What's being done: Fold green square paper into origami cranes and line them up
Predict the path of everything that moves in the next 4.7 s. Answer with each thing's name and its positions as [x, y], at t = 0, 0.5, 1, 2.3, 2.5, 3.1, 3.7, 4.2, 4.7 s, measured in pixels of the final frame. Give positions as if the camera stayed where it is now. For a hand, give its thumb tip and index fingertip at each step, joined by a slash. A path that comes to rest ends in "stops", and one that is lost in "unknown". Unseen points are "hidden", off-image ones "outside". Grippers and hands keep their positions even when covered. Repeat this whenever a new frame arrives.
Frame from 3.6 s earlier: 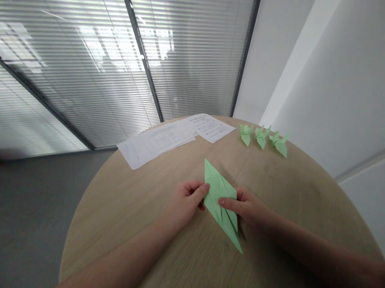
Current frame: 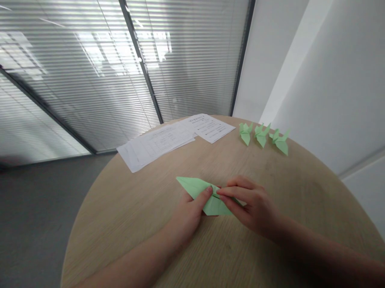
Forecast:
green folded origami paper: [209, 198] [209, 199] [209, 202] [218, 202] [222, 207] [220, 211] [221, 209] [223, 207] [224, 204]
left hand: [214, 186]/[216, 192] [213, 188]/[219, 189] [209, 185]/[216, 190] [201, 182]/[204, 170] [216, 206]/[223, 197] [214, 208]/[222, 205] [213, 211]/[222, 212] [219, 217]/[221, 211] [216, 212]/[221, 201]
right hand: [223, 197]/[217, 195] [217, 194]/[219, 206] [214, 201]/[221, 212] [226, 196]/[232, 205] [226, 197]/[226, 202] [232, 221]/[230, 220] [227, 209]/[232, 215] [226, 208]/[231, 210] [227, 211]/[219, 199]

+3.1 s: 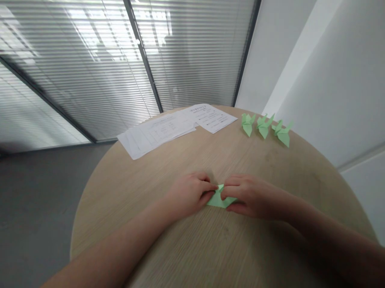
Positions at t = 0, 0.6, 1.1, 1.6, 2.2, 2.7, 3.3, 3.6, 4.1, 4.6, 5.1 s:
green folded origami paper: [219, 197] [219, 195] [221, 194] [222, 191] [226, 167] [226, 183] [223, 188] [221, 189] [225, 191] [218, 178] [216, 179]
left hand: [213, 194]/[221, 192] [212, 197]/[220, 198] [218, 202]/[220, 197] [215, 198]/[220, 188] [188, 157]/[193, 156] [226, 187]/[212, 186] [221, 184]/[212, 189] [218, 185]/[215, 187] [218, 188]/[218, 192] [216, 179]/[219, 191] [214, 174]/[216, 188]
right hand: [230, 207]/[227, 205] [225, 196]/[230, 201] [224, 195]/[229, 197] [225, 198]/[218, 186] [229, 168]/[228, 170] [217, 183]/[210, 187] [214, 193]/[218, 198] [218, 195]/[225, 204] [222, 188]/[217, 195] [221, 183]/[231, 191] [222, 180]/[226, 178]

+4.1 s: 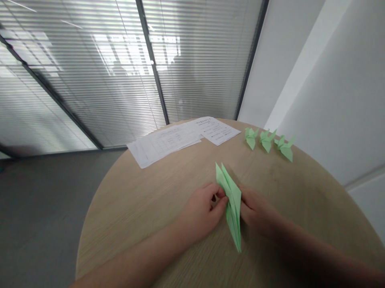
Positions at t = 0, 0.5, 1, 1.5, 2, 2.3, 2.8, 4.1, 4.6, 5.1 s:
green folded origami paper: [231, 203] [225, 190] [223, 191] [222, 193] [224, 191] [224, 194] [224, 193] [226, 204] [221, 195] [225, 190]
left hand: [225, 200]/[224, 204] [223, 191]/[225, 203] [221, 185]/[222, 200] [219, 185]/[220, 204] [224, 191]/[222, 201] [225, 192]/[222, 203] [224, 191]/[214, 201] [221, 184]/[218, 190] [222, 188]/[219, 199] [226, 189]/[224, 193]
right hand: [228, 200]/[224, 207] [227, 195]/[237, 203] [228, 192]/[232, 190] [222, 191]/[223, 202] [227, 187]/[225, 198] [225, 187]/[225, 199] [220, 199]/[218, 201] [220, 209]/[226, 216] [226, 194]/[223, 205] [226, 189]/[225, 196]

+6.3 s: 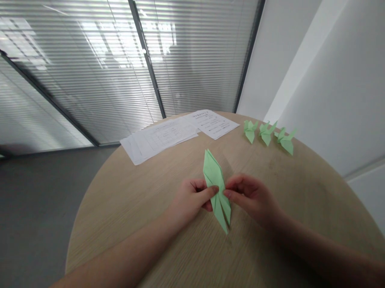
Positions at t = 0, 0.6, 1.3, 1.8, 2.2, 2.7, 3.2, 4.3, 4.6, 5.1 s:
green folded origami paper: [217, 190] [221, 190] [217, 191] [219, 195] [219, 194] [220, 195] [214, 198] [219, 195] [218, 197] [216, 199]
right hand: [223, 192]/[226, 191] [223, 187]/[226, 188] [223, 190]/[218, 189] [224, 191]/[219, 194] [221, 194]/[218, 194] [221, 190]/[223, 193] [215, 191]/[218, 197] [223, 184]/[227, 195] [221, 185]/[224, 196] [220, 186]/[222, 192]

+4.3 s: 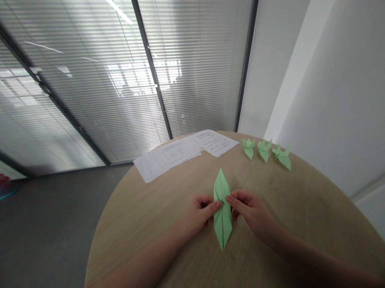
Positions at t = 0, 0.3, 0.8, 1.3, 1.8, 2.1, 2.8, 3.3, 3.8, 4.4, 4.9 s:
green folded origami paper: [222, 209] [221, 211] [220, 212] [222, 214] [220, 218] [219, 219] [222, 219] [216, 196] [215, 203] [209, 198] [213, 202]
left hand: [225, 202]/[221, 213] [225, 206]/[222, 218] [225, 208]/[224, 217] [225, 209]/[223, 219] [219, 198]/[218, 206] [219, 199]/[216, 207] [218, 194]/[216, 203] [218, 195]/[217, 207] [221, 199]/[222, 205] [213, 189]/[216, 196] [219, 196]/[220, 202]
right hand: [224, 198]/[229, 209] [223, 199]/[227, 210] [222, 199]/[224, 205] [224, 198]/[228, 207] [222, 201]/[226, 211] [223, 199]/[223, 208] [224, 196]/[225, 204] [221, 200]/[220, 207] [219, 209]/[227, 217] [220, 209]/[221, 215] [217, 207]/[217, 212]

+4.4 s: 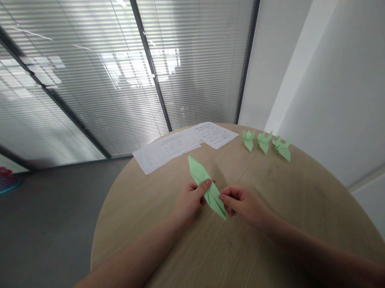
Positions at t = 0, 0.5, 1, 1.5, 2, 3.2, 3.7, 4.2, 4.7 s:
green folded origami paper: [208, 188] [211, 192] [217, 189] [218, 192] [218, 193] [221, 190] [222, 191] [224, 188] [221, 188]
left hand: [212, 180]/[215, 186] [218, 185]/[219, 192] [219, 188]/[214, 193] [220, 191]/[213, 197] [222, 192]/[213, 197] [222, 191]/[219, 193] [222, 193]/[220, 190] [223, 196]/[227, 191] [219, 188]/[217, 189]
right hand: [218, 198]/[219, 204] [215, 196]/[215, 201] [221, 190]/[223, 188] [222, 194]/[219, 196] [224, 193]/[220, 194] [222, 192]/[226, 190] [222, 192]/[221, 193] [222, 192]/[226, 194] [224, 193]/[223, 194]

